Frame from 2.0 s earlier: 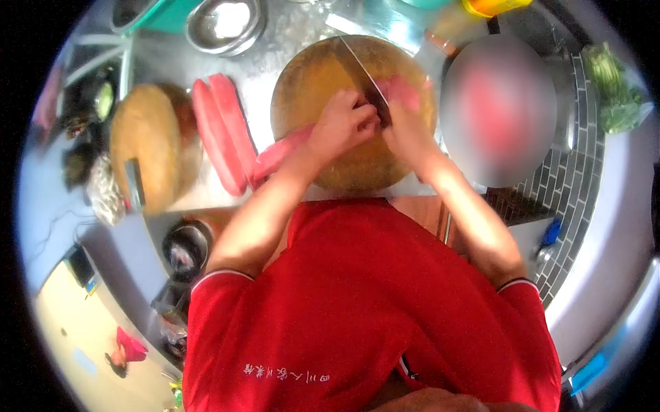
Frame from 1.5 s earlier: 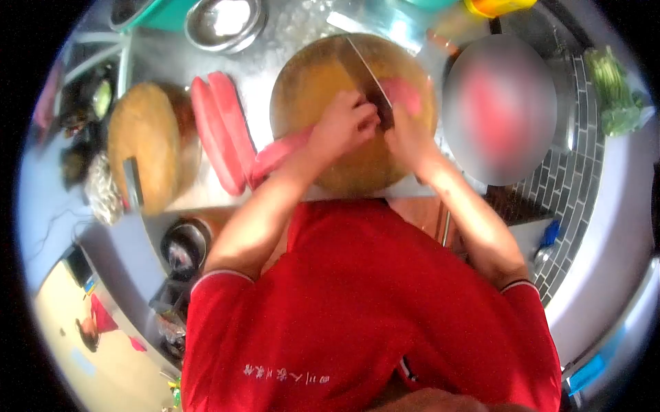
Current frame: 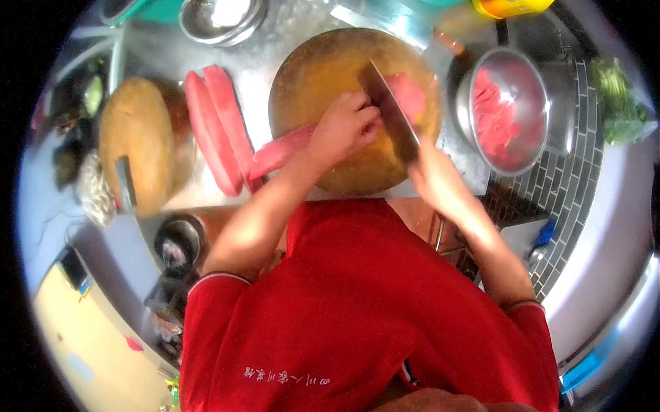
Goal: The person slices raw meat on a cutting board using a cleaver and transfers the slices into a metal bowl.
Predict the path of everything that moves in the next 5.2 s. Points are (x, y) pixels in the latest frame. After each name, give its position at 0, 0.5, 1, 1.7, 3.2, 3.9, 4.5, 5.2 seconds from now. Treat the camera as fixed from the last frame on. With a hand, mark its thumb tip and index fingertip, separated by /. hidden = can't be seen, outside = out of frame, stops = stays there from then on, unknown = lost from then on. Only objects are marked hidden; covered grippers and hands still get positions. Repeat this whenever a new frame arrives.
steel cleaver: (392, 108) (408, 94) (391, 113) (449, 153) (541, 156) (460, 153) (396, 127) (415, 168)
long strip of raw meat: (299, 142) (298, 139) (295, 139) (306, 131) (306, 131) (306, 131) (309, 157) (312, 188)
pile of raw meat slices: (406, 97) (406, 97) (406, 97) (406, 97) (529, 136) hidden hidden hidden
left hand: (374, 127)/(374, 118) (380, 127)/(376, 117) (376, 126)/(377, 120) (397, 95)/(393, 81) (547, 133)/(553, 120) (335, 83)/(330, 76) (354, 165)/(359, 133) (350, 198)/(364, 174)
right hand: (416, 165)/(420, 145) (424, 137)/(431, 121) (415, 159)/(416, 144) (445, 195)/(451, 182) (516, 193)/(525, 186) (462, 200)/(467, 186) (418, 178)/(422, 168) (410, 212)/(420, 203)

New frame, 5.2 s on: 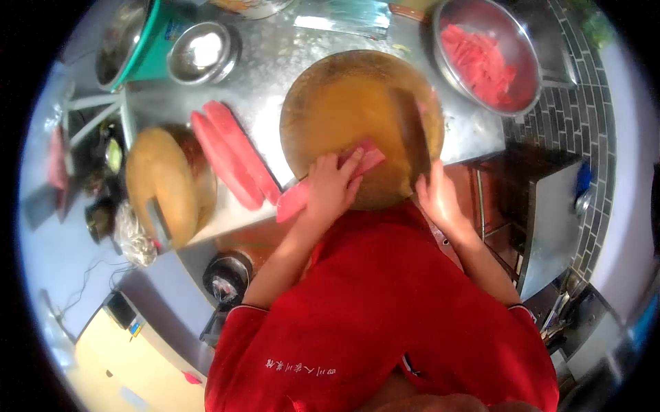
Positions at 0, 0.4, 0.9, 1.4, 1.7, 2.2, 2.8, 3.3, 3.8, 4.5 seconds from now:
steel cleaver: (411, 132) (396, 136) (389, 152) (394, 159) (390, 148) (396, 163) (396, 162) (396, 162) (380, 117) (359, 121)
long strip of raw meat: (325, 183) (318, 180) (318, 181) (317, 178) (316, 178) (317, 177) (315, 179) (315, 178) (313, 181) (310, 182)
left hand: (357, 179)/(361, 151) (374, 168)/(375, 154) (377, 162)/(378, 151) (371, 162)/(376, 149) (368, 159)/(375, 150) (371, 159)/(377, 149) (371, 159)/(372, 150) stops
right hand: (422, 178)/(429, 165) (424, 181)/(425, 173) (425, 199)/(425, 191) (424, 213)/(427, 202) (413, 199)/(417, 184) (428, 221)/(428, 206) (425, 218)/(425, 202) (428, 219)/(427, 198) (410, 165)/(409, 148) (394, 164)/(393, 139)

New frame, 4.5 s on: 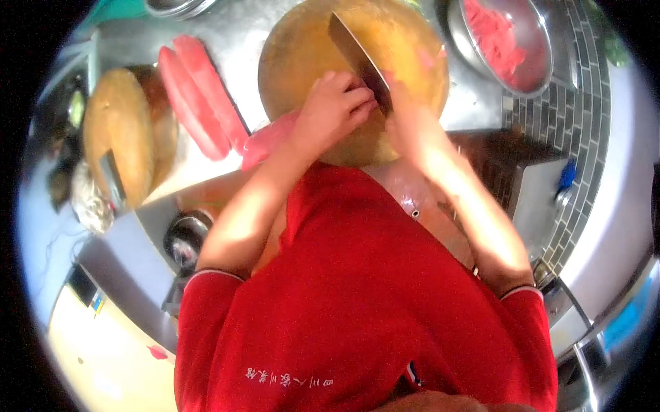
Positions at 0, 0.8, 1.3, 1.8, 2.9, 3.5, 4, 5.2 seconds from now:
steel cleaver: (362, 60) (395, 50) (472, 82) (383, 98) (392, 117) (391, 115) (385, 107) (393, 62)
pile of raw meat slices: hidden (384, 109) (404, 88) (398, 82) (398, 82) (398, 82) (398, 82) (423, 73)
left hand: (368, 110)/(371, 100) (366, 112)/(366, 98) (401, 98)/(401, 87) (360, 114)/(365, 101) (362, 109)/(363, 98) (359, 108)/(361, 99) (360, 107)/(361, 98) (360, 113)/(357, 101)
right hand: (397, 115)/(399, 87) (424, 114)/(430, 98) (465, 140)/(477, 127) (417, 162)/(421, 151) (426, 181)/(428, 162) (422, 175)/(422, 152) (423, 170)/(424, 152) (418, 116)/(421, 97)

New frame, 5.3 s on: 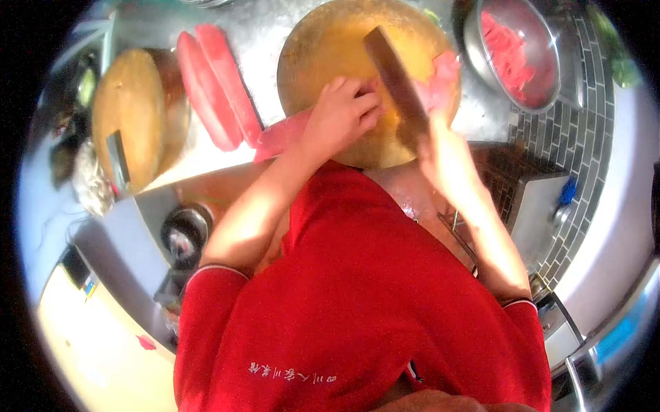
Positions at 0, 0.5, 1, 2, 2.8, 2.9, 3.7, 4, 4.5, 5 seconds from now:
steel cleaver: (397, 82) (358, 55) (375, 77) (400, 118) (357, 60) (362, 61) (393, 101) (458, 84) (465, 116) (492, 146)
long strip of raw meat: (297, 129) (299, 131) (300, 131) (300, 131) (299, 131) (299, 132) (297, 129) (294, 126) (305, 114) (305, 114)
left hand: (377, 113)/(376, 101) (373, 112)/(372, 102) (373, 111)/(372, 100) (372, 112)/(372, 103) (371, 112)/(371, 101) (372, 108)/(372, 98) (372, 110)/(371, 103) (370, 105)/(370, 98) (445, 76)/(466, 85) (443, 136)/(449, 126)
right hand: (428, 139)/(431, 123) (393, 115)/(394, 98) (404, 138)/(406, 115) (428, 183)/(432, 145) (394, 121)/(394, 103) (393, 113)/(395, 96) (417, 151)/(423, 131) (465, 132)/(466, 120) (464, 155)/(455, 144) (480, 171)/(481, 164)

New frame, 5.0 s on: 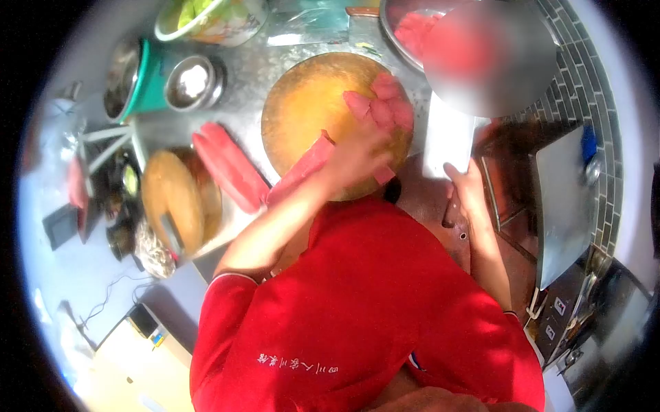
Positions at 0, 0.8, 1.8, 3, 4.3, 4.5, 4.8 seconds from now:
steel cleaver: (450, 136) (423, 140) (473, 89) (340, 143) (336, 153) (319, 132) (308, 124)
long strip of raw meat: (301, 171) (301, 171) hidden (297, 175) (304, 184) stops
pile of raw meat slices: (382, 105) (389, 106) (468, 29) hidden hidden hidden hidden
left hand: (386, 151)/(389, 140) (391, 99)/(392, 84) (455, 22)/(445, 4) (327, 161)/(326, 153) stops
right hand: (446, 164)/(448, 158) (423, 168)/(423, 165) (456, 147)/(465, 132) (376, 182)/(379, 172) (374, 203)/(370, 184) (355, 178)/(351, 159) (346, 163)/(343, 146)

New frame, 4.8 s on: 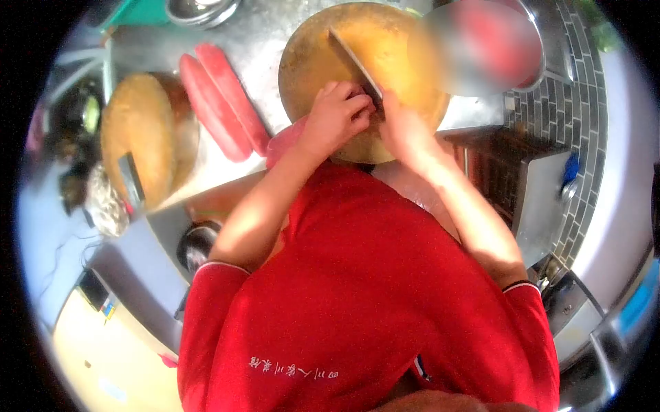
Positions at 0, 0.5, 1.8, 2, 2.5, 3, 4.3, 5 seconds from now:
steel cleaver: (356, 68) (381, 101) (388, 112) (359, 76) (388, 109) (365, 84) (352, 73) (354, 75)
right hand: (390, 123)/(389, 104) (416, 161)/(421, 144) (423, 171)/(420, 138) (392, 132)/(391, 105) (417, 160)/(420, 143) (394, 141)/(395, 111) (387, 124)/(385, 100) (392, 123)/(390, 99)

